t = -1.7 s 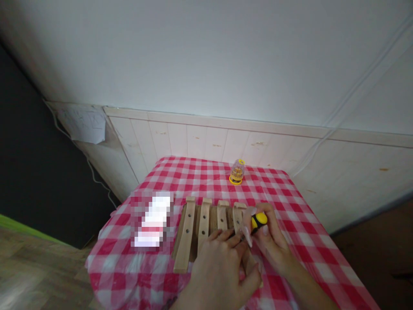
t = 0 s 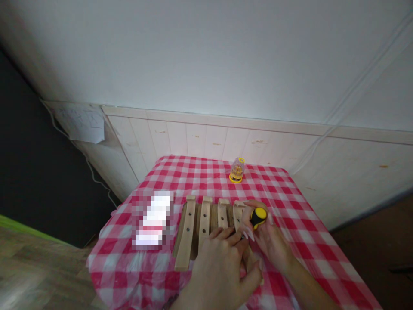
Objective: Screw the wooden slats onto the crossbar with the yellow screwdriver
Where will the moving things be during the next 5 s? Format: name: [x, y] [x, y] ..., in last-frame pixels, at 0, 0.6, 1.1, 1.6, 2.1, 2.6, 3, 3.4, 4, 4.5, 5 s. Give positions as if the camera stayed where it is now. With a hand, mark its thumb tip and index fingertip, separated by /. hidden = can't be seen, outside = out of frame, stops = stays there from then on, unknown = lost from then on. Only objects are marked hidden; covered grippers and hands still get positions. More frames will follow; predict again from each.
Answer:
left hand: [253, 261]/[253, 257] [252, 263]/[251, 263] [252, 263]/[252, 257] [252, 264]/[253, 258] [252, 265]/[252, 259] [253, 263]/[252, 260] [261, 268]/[248, 248] [266, 276]/[251, 247] [268, 281]/[251, 247] [262, 275]/[249, 242] [277, 294]/[249, 244]
right hand: [267, 209]/[240, 210] [265, 219]/[245, 214] [258, 223]/[251, 214] [261, 225]/[251, 218] [266, 220]/[244, 219] [261, 229]/[252, 219] [261, 228]/[252, 217] [262, 230]/[252, 219] [263, 227]/[252, 218] [262, 223]/[253, 209] [260, 222]/[253, 210]

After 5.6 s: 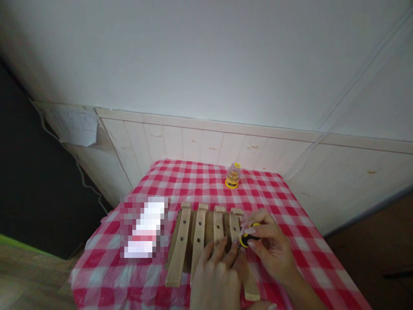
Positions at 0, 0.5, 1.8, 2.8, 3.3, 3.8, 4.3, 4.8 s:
yellow and black screwdriver: [248, 236] [249, 237] [258, 236] [253, 231] [256, 231] [256, 232] [251, 231] [253, 229]
right hand: [251, 239]/[244, 230] [254, 239]/[245, 225] [257, 238]/[251, 234] [263, 224]/[240, 224] [270, 223]/[243, 223] [260, 236]/[250, 229] [260, 223]/[240, 227] [266, 224]/[244, 221]

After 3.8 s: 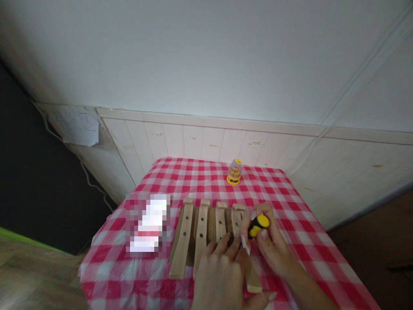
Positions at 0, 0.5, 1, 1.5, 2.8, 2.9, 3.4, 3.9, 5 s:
right hand: [262, 230]/[251, 223] [262, 217]/[242, 222] [267, 219]/[245, 216] [257, 228]/[254, 220] [259, 216]/[245, 223] [258, 217]/[244, 224] [258, 217]/[243, 225] [259, 226]/[249, 220] [257, 219]/[240, 224]

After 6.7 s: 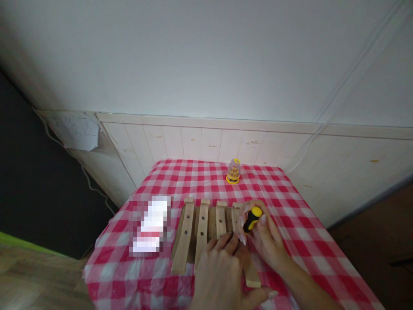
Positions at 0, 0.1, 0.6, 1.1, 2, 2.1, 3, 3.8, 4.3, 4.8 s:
right hand: [259, 214]/[246, 215] [257, 214]/[248, 214] [254, 207]/[248, 206] [268, 207]/[251, 212] [262, 205]/[243, 211] [261, 208]/[246, 218] [261, 204]/[250, 208] [264, 208]/[245, 211] [259, 215]/[248, 212] [261, 215]/[251, 218]

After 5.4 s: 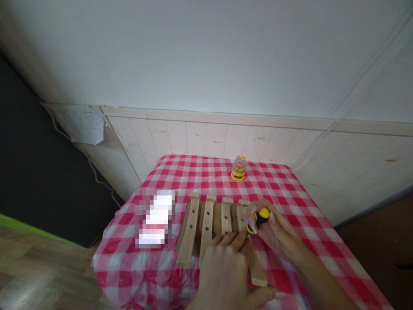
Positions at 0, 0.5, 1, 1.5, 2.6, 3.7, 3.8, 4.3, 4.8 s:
left hand: [285, 296]/[255, 248] [283, 298]/[256, 246] [282, 301]/[255, 249] [282, 300]/[256, 250] [284, 299]/[256, 248] [283, 289]/[254, 242] [284, 288]/[255, 242] [276, 290]/[255, 242] [277, 292]/[254, 241]
right hand: [268, 212]/[254, 215] [272, 210]/[256, 208] [267, 219]/[259, 215] [271, 211]/[256, 216] [264, 216]/[260, 212] [260, 216]/[259, 206] [266, 220]/[257, 207] [265, 215]/[259, 201] [266, 205]/[252, 205]

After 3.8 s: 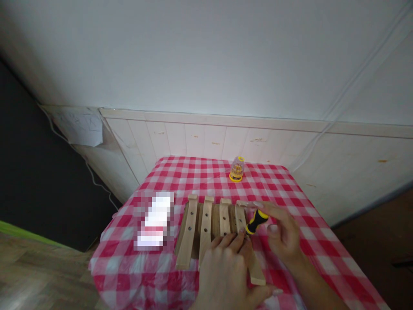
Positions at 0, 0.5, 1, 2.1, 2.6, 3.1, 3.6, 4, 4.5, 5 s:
yellow and black screwdriver: [256, 222] [256, 220] [255, 217] [255, 218] [264, 224] [261, 219] [259, 221] [260, 217] [262, 221] [261, 223]
left hand: [281, 288]/[253, 242] [273, 289]/[253, 243] [275, 292]/[252, 242] [276, 291]/[254, 244] [284, 297]/[254, 239] [281, 292]/[254, 244] [283, 294]/[255, 243] [281, 294]/[254, 243] stops
right hand: [263, 220]/[255, 208] [262, 215]/[256, 202] [263, 206]/[249, 206] [259, 217]/[248, 197] [255, 215]/[260, 216] [277, 209]/[258, 221] [263, 215]/[257, 214] [271, 206]/[255, 207] [260, 211]/[258, 214] [275, 210]/[252, 214]

